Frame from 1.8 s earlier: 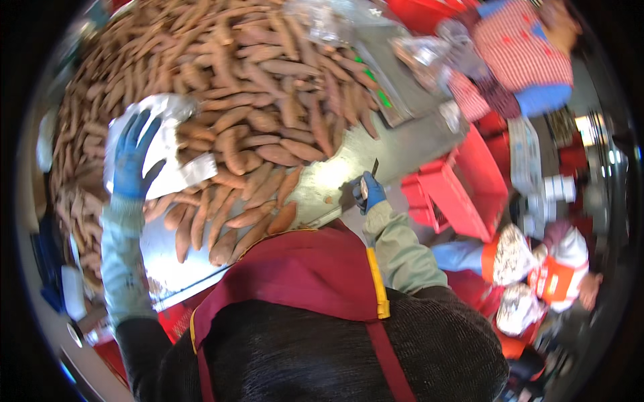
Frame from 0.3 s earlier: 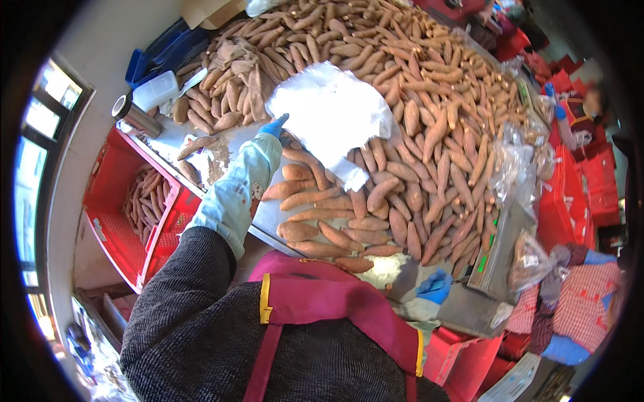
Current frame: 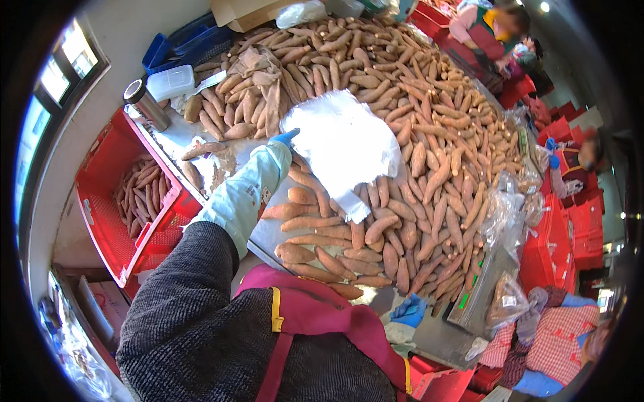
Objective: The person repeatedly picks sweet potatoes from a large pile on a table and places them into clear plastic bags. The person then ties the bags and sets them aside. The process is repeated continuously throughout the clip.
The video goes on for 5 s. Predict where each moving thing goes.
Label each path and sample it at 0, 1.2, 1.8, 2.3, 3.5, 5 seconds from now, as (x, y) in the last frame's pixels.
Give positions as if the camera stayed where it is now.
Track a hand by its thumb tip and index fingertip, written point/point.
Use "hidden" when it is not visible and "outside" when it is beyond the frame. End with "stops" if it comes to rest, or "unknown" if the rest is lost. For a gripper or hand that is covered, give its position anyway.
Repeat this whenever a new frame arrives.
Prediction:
stack of plastic bags: (342, 146) (299, 161) stops
clear plastic bag: hidden hidden (287, 143) (302, 214) (375, 250) (377, 260)
left hand: (301, 130)/(297, 144) (266, 192)/(273, 203) (295, 153)/(295, 148) (319, 203)/(325, 193) (350, 260)/(349, 261) (341, 241)/(341, 238)
right hand: (425, 300)/(413, 295) (402, 288)/(392, 287) (396, 283)/(389, 284) (366, 243)/(363, 233) (380, 278)/(378, 279) (416, 283)/(417, 288)

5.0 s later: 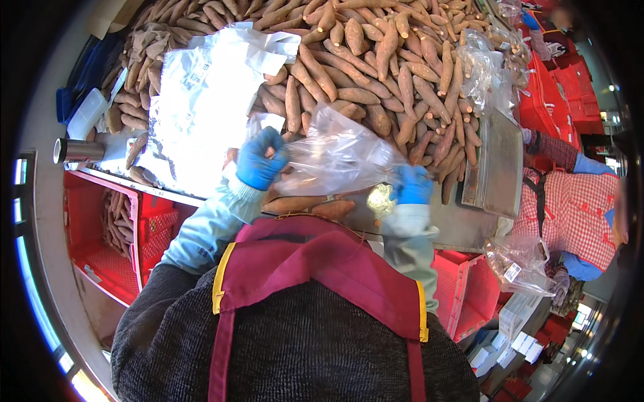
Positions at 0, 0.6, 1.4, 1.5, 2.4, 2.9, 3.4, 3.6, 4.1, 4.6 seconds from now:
clear plastic bag: (337, 156) (328, 184) (313, 166) (310, 164) (315, 159) (324, 167) (325, 165) (322, 165) (319, 162) (312, 165)
pair of sweet potatoes: hidden hidden (398, 161) (394, 162) (317, 163) (324, 174) (325, 174) (328, 174) (320, 170) (314, 171)
long sweet potato: hidden hidden hidden hidden hidden hidden (367, 164) (312, 169) (307, 175) (296, 179)
long sweet potato: hidden hidden hidden hidden (411, 171) (411, 171) (411, 171) (409, 172) (414, 183) (300, 148)
left hand: (284, 151)/(281, 149) (303, 162)/(313, 147) (246, 149)/(257, 148) (249, 151)/(259, 144) (262, 127)/(282, 119) (270, 145)/(283, 140) (270, 134)/(286, 126) (264, 138)/(281, 121) (261, 142)/(278, 121) (256, 146)/(277, 123)
right hand: (399, 167)/(402, 173) (333, 189)/(340, 179) (394, 175)/(409, 157) (382, 181)/(402, 161) (330, 174)/(342, 159) (415, 179)/(420, 179) (376, 203)/(377, 185) (418, 167)/(421, 165) (411, 195)/(414, 178) (373, 169)/(376, 164)

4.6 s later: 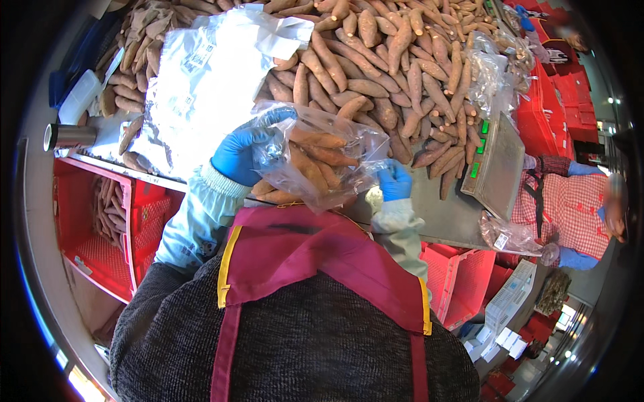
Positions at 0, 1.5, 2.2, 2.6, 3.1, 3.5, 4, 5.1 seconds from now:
small blue-handled knife: hidden (436, 196) (332, 188) (363, 189) (410, 209) (452, 228) (537, 230) (429, 195)
clear plastic bag: (320, 156) (349, 167) (313, 153) (304, 156) (403, 174) (424, 187) (487, 215) (448, 195)
pair of sweet potatoes: (327, 163) hidden (320, 161) (317, 166) (390, 187) (404, 196) hidden hidden
long sweet potato: (308, 171) (336, 172) (313, 167) (304, 161) (384, 177) (405, 181) hidden hidden
long sweet potato: (317, 139) (338, 146) (311, 138) (301, 137) (371, 165) (392, 174) hidden hidden
slender sweet potato: (446, 161) (434, 183) hidden hidden hidden hidden hidden hidden
left hand: (269, 134)/(289, 111) (247, 125)/(277, 95) (229, 133)/(271, 96) (199, 133)/(248, 96) (267, 127)/(332, 112) (302, 146)/(342, 134) (399, 248)/(427, 238) (240, 81)/(229, 79)
right hand: (377, 162)/(380, 157) (421, 193)/(416, 190) (347, 188)/(341, 168) (378, 197)/(381, 186) (479, 198)/(463, 199) (499, 214)/(476, 227) (565, 235)/(554, 232) (453, 177)/(435, 186)

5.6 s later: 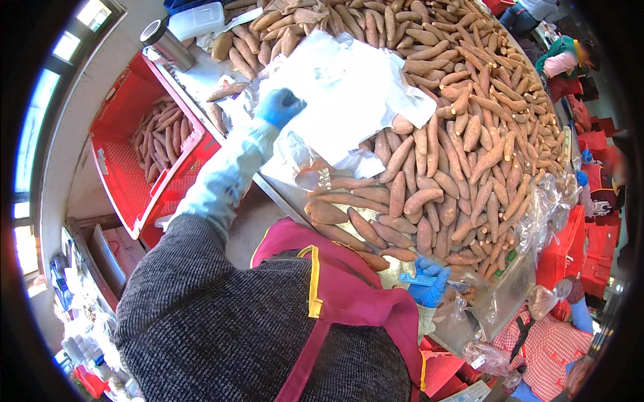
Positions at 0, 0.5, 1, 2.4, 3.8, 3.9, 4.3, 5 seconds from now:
small blue-handled knife: (423, 281) (409, 262) hidden (424, 269) hidden hidden hidden hidden
clear plastic bag: (307, 146) (318, 150) (404, 202) (415, 228) (367, 169) (368, 173) (364, 183) (458, 272)
pair of sweet potatoes: hidden hidden hidden hidden (390, 238) (387, 238) (415, 256) (432, 250)
left hand: (303, 105)/(296, 102) (309, 128)/(307, 129) (380, 206)/(383, 203) (373, 182)/(372, 179) (337, 115)/(340, 123) (339, 118)/(344, 125) (331, 134)/(333, 142) (434, 210)/(442, 217)
right hand: (449, 271)/(430, 274) (429, 243)/(407, 245) (393, 227)/(397, 221) (446, 252)/(444, 254) (394, 260)/(410, 239) (388, 256)/(404, 232) (399, 274)/(402, 256) (423, 258)/(449, 247)

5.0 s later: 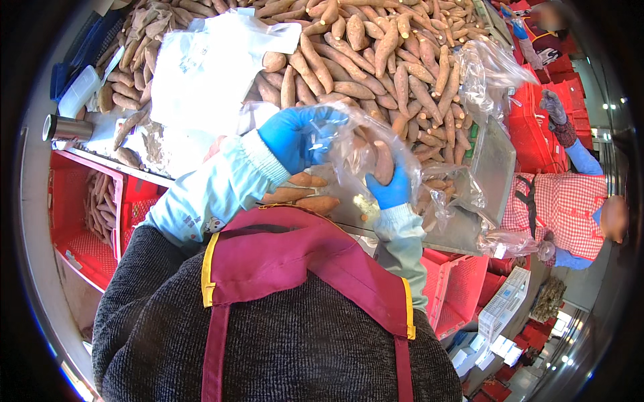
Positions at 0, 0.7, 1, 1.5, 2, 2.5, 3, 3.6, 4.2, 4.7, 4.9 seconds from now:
small blue-handled knife: hidden hidden hidden (390, 175) (360, 172) (396, 173) (369, 184) hidden hidden hidden hidden
clear plastic bag: (367, 156) (328, 170) (324, 167) (334, 197) (326, 170) (338, 180) (319, 192) (323, 186) stops
tapered sweet potato: hidden hidden (333, 162) (360, 179) (339, 166) (308, 152) (327, 133) (309, 156) (289, 140) (296, 147) (284, 138)
plump sweet potato: hidden hidden hidden hidden (372, 112) (372, 112) (372, 112) (372, 112) (386, 120) (372, 110) (391, 101)
left hand: (325, 113)/(340, 116) (304, 131)/(317, 139) (291, 130)/(303, 131) (340, 179)/(365, 145) (335, 182)/(345, 155) (316, 176)/(331, 155) (329, 160)/(344, 140) (312, 181)/(326, 159) (299, 156)/(309, 151) (308, 164)/(314, 161) (293, 156)/(304, 150)
right hand: (366, 173)/(390, 149) (335, 189)/(341, 167) (342, 184)/(347, 171) (355, 191)/(357, 173) (356, 177)/(356, 164) (385, 172)/(382, 167) (351, 185)/(351, 178) (383, 99)/(392, 101) (400, 144)/(395, 148) (375, 125)/(382, 121) (389, 119)/(383, 129)

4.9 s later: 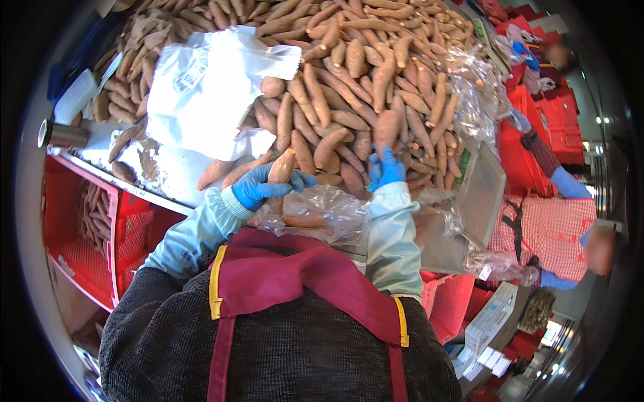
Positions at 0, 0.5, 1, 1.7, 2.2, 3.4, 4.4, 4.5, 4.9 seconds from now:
clear plastic bag: (320, 213) (320, 213) (320, 213) (320, 213) (320, 213) (335, 228) (341, 216) (346, 213) (323, 219)
tapered sweet potato: (281, 173) (254, 168) (254, 190) (259, 205) (95, 196) hidden hidden hidden hidden
plump sweet potato: (386, 132) (382, 135) (384, 132) hidden hidden hidden (384, 163) (391, 167) (357, 199)
curved sweet potato: (328, 146) (328, 146) (369, 148) hidden hidden hidden hidden hidden hidden
small sweet potato: hidden hidden hidden hidden hidden (362, 197) (394, 178) (400, 188) (378, 227)
left hand: (289, 193)/(300, 184) (257, 173)/(282, 160) (261, 202)/(280, 188) (270, 227)/(282, 207) (107, 197)/(101, 187) (258, 194)/(274, 203) (280, 196)/(305, 185) (287, 195)/(316, 180) (309, 171)/(330, 162)
right hand: (383, 148)/(376, 158) (370, 154)/(379, 143) (365, 161)/(382, 146) (340, 166)/(345, 147) (355, 175)/(351, 167) (399, 239)/(395, 228) (378, 189)/(397, 157) (383, 201)/(403, 164) (365, 243)/(368, 198)

